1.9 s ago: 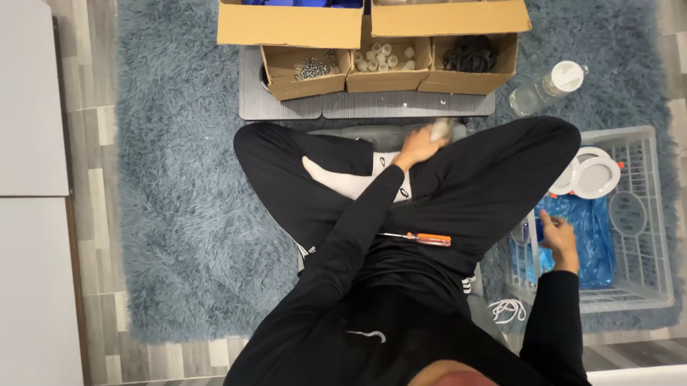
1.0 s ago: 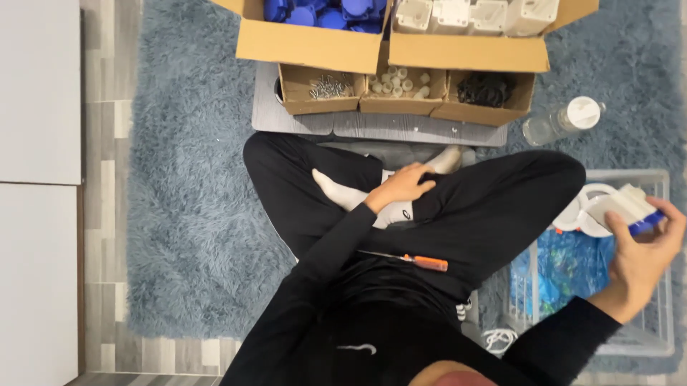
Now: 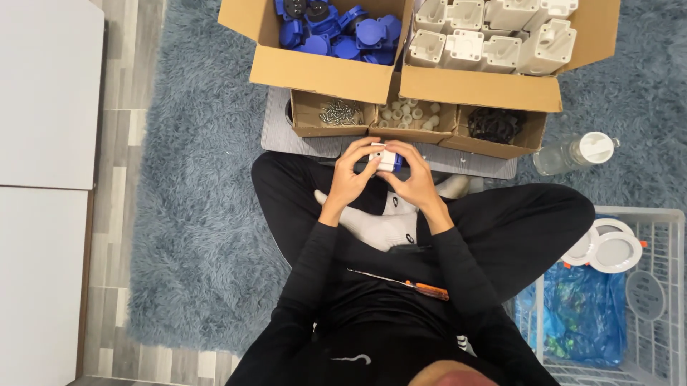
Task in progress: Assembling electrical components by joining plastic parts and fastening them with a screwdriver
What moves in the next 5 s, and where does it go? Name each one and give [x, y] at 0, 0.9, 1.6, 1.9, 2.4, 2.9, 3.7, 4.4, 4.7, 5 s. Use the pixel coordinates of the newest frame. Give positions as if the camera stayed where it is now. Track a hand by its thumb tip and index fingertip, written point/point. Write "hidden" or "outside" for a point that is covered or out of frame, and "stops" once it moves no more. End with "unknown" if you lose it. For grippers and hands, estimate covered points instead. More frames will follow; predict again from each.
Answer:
orange-handled screwdriver: [414, 285] [414, 285] [414, 285] [414, 285] [414, 285] [414, 285] [414, 285] [415, 285] [418, 280] [417, 222]
small white plastic cable gland: [376, 155] [376, 156] [376, 157] [376, 155] [375, 157] [388, 142] [411, 114] hidden hidden hidden
left hand: [379, 158]/[384, 147] [381, 158]/[384, 148] [379, 159]/[384, 148] [388, 156]/[374, 151] [383, 158]/[383, 152] [388, 156]/[386, 148] [422, 129]/[412, 124] [407, 287]/[404, 278] [410, 285]/[412, 276] [409, 231]/[409, 223]
right hand: [378, 172]/[386, 147] [378, 173]/[387, 149] [378, 173]/[387, 149] [377, 173]/[386, 148] [377, 173]/[387, 148] [377, 172]/[387, 148] [380, 171]/[388, 151] [390, 180]/[410, 146] [418, 231]/[417, 220] [426, 234]/[422, 217]

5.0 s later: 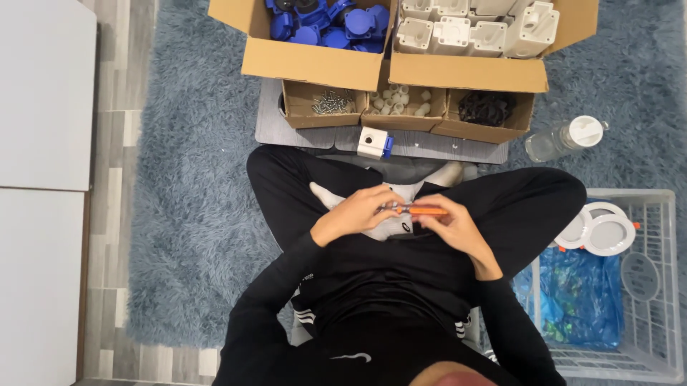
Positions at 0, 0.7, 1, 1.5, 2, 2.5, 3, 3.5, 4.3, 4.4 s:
orange-handled screwdriver: [410, 209] [464, 173] [462, 171] [461, 172] [459, 172] [459, 171] [462, 170] [465, 171] stops
left hand: [401, 216]/[401, 207] [384, 156]/[384, 132] [386, 155]/[384, 132] [385, 155]/[381, 133] [382, 156]/[381, 134] [381, 157]/[379, 135] [381, 156]/[380, 135] [387, 155]/[379, 134] [389, 150]/[393, 144] [383, 146]/[387, 139]
right hand: [418, 219]/[414, 202] [484, 177]/[482, 170] [481, 174]/[479, 168] [485, 169]/[473, 169] [469, 177]/[471, 161] [468, 175]/[473, 162] [474, 170]/[473, 163] [476, 174]/[478, 167] stops

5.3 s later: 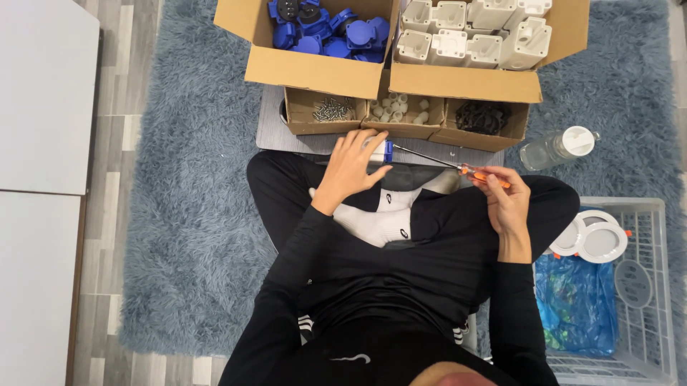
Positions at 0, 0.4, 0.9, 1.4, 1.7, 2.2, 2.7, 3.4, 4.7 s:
left hand: [387, 167]/[386, 134] [383, 167]/[388, 141] [383, 169]/[390, 157] stops
right hand: [491, 174]/[489, 165] [493, 173]/[489, 166] [487, 176]/[483, 171] [488, 176]/[484, 171] [490, 176]/[486, 171] [489, 175]/[485, 171] [478, 179]/[475, 173] [477, 176]/[475, 168] [477, 177]/[478, 166]

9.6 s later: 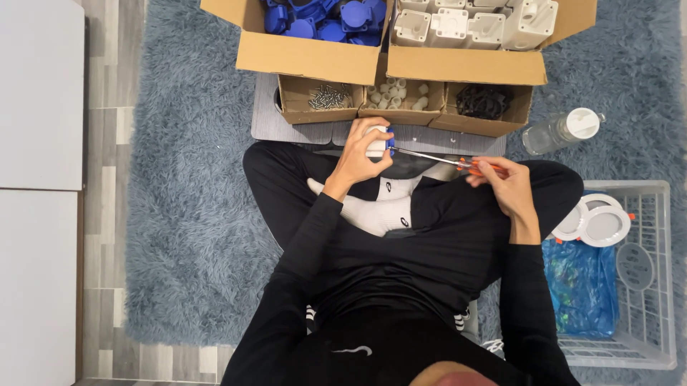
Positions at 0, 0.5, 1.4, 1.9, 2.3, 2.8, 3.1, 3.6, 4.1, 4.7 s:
left hand: [387, 152]/[392, 137] [389, 151]/[393, 138] [388, 149]/[389, 145] [390, 149]/[392, 146] [390, 150]/[391, 140] [390, 150]/[397, 135] [391, 150]/[396, 137] [401, 148]/[403, 141] [364, 108]/[357, 110] [393, 150]/[386, 121]
right hand: [478, 162]/[474, 156] [474, 174]/[478, 163] [471, 174]/[476, 159] [474, 169]/[475, 160] [472, 173]/[475, 163] [470, 170]/[466, 165] [471, 179]/[470, 167] [477, 180]/[477, 168] [486, 178]/[486, 166] [496, 176]/[495, 165]

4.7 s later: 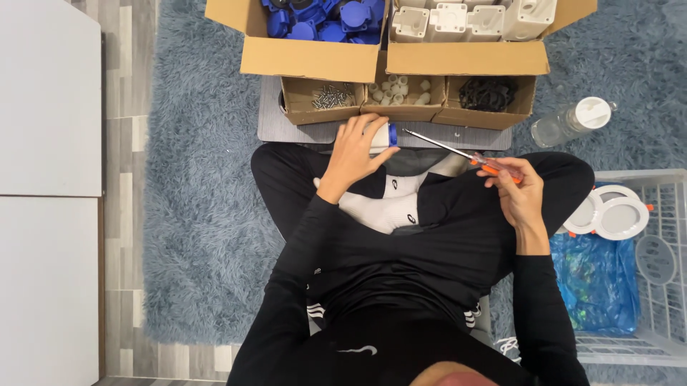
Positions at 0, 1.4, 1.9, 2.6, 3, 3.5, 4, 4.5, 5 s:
left hand: [394, 148]/[386, 119] [396, 150]/[398, 142] stops
right hand: [501, 170]/[499, 159] [503, 160]/[496, 155] [500, 156]/[491, 153] [494, 154]/[480, 153] [483, 166]/[487, 154] [483, 162]/[485, 153] [486, 160]/[488, 150] stops

